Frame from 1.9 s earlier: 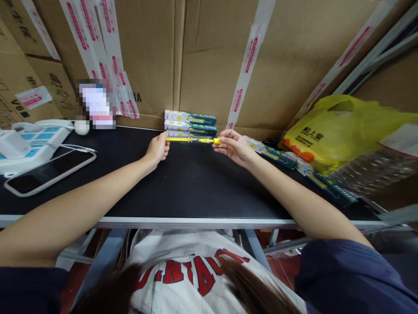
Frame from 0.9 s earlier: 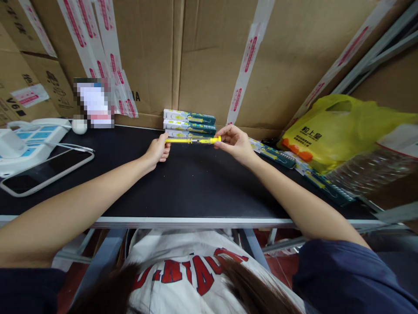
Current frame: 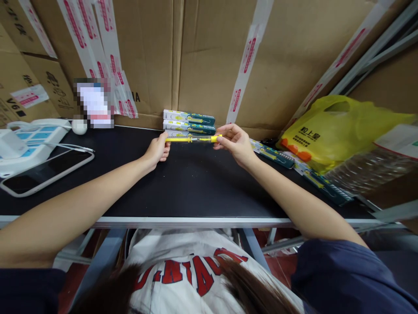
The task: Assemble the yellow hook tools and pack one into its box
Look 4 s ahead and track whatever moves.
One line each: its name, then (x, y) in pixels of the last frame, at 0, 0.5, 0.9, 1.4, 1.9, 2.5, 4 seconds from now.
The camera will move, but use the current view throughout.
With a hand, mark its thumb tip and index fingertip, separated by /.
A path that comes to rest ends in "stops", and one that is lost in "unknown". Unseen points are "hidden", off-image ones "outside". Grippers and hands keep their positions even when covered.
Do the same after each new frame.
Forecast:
right hand: (216, 139)/(219, 132) (221, 130)/(218, 137) (220, 132)/(214, 140) (214, 140)/(219, 137) (216, 138)/(221, 136) (212, 141)/(216, 139) (212, 143)/(216, 143)

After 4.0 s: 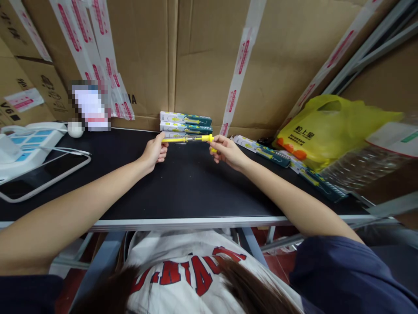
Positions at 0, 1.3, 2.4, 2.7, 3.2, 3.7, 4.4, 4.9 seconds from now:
right hand: (209, 144)/(212, 144) (209, 151)/(209, 142) (210, 150)/(209, 143) (210, 150)/(209, 142) (214, 147)/(221, 143) stops

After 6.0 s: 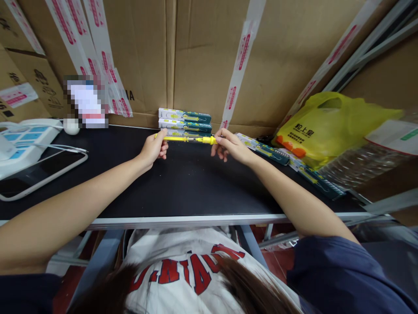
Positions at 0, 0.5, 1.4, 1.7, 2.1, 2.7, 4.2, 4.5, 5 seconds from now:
right hand: (213, 137)/(217, 141) (211, 138)/(217, 143) (208, 150)/(212, 142) (207, 151)/(211, 142) (209, 149)/(212, 142) stops

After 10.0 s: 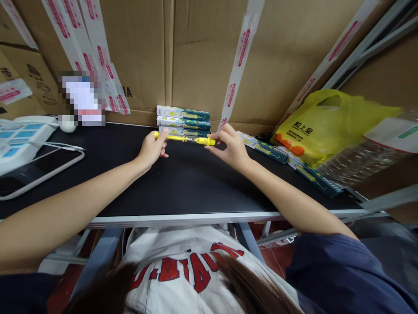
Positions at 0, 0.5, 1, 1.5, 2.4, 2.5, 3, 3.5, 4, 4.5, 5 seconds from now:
yellow hook tool: (185, 139) (184, 139) (186, 139) (186, 138) (186, 139) (187, 138) (187, 140) (195, 130) (206, 128) (188, 151) (183, 163)
left hand: (170, 128)/(164, 138) (171, 128)/(164, 139) (172, 128)/(165, 139) (171, 130)/(166, 138) (172, 129)/(166, 140) (173, 130)/(167, 140) (172, 130)/(167, 140) (173, 129)/(173, 134) (237, 182)/(226, 162) (258, 218)/(257, 215) (188, 169)/(187, 167)
right hand: (207, 147)/(209, 139) (206, 150)/(208, 142) (207, 148)/(209, 141) (209, 145)/(209, 138) (207, 145)/(210, 139) (208, 144)/(211, 139) (205, 149)/(210, 141) (213, 134)/(216, 133) (222, 123)/(225, 127) (202, 149)/(204, 148) (181, 145)/(178, 143)

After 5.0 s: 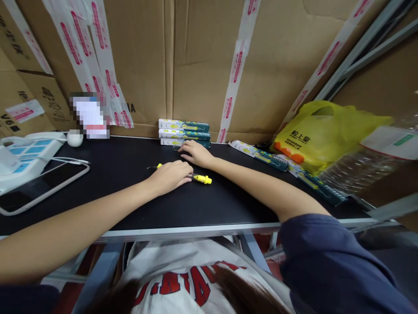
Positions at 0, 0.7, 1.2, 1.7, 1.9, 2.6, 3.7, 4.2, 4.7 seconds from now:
yellow hook tool: (185, 174) (179, 163) (178, 163) (178, 168) (180, 168) (178, 166) (178, 172) stops
small metal wire hook: (178, 148) (192, 152) (205, 159) (204, 161) (204, 162) (203, 164) hidden hidden hidden
left hand: (190, 180)/(189, 177) (185, 165)/(185, 163) (189, 163)/(191, 157) (190, 167)/(191, 161) (191, 168)/(192, 162) (189, 164)/(189, 158) (191, 171)/(191, 166) (192, 173)/(193, 174) (197, 167)/(189, 173)
right hand: (182, 155)/(179, 153) (197, 151)/(198, 151) (205, 156)/(210, 159) (202, 156)/(215, 161) (200, 160)/(218, 162) (203, 159)/(209, 167) (203, 162)/(197, 163) (203, 163)/(197, 161) (199, 165)/(193, 166)

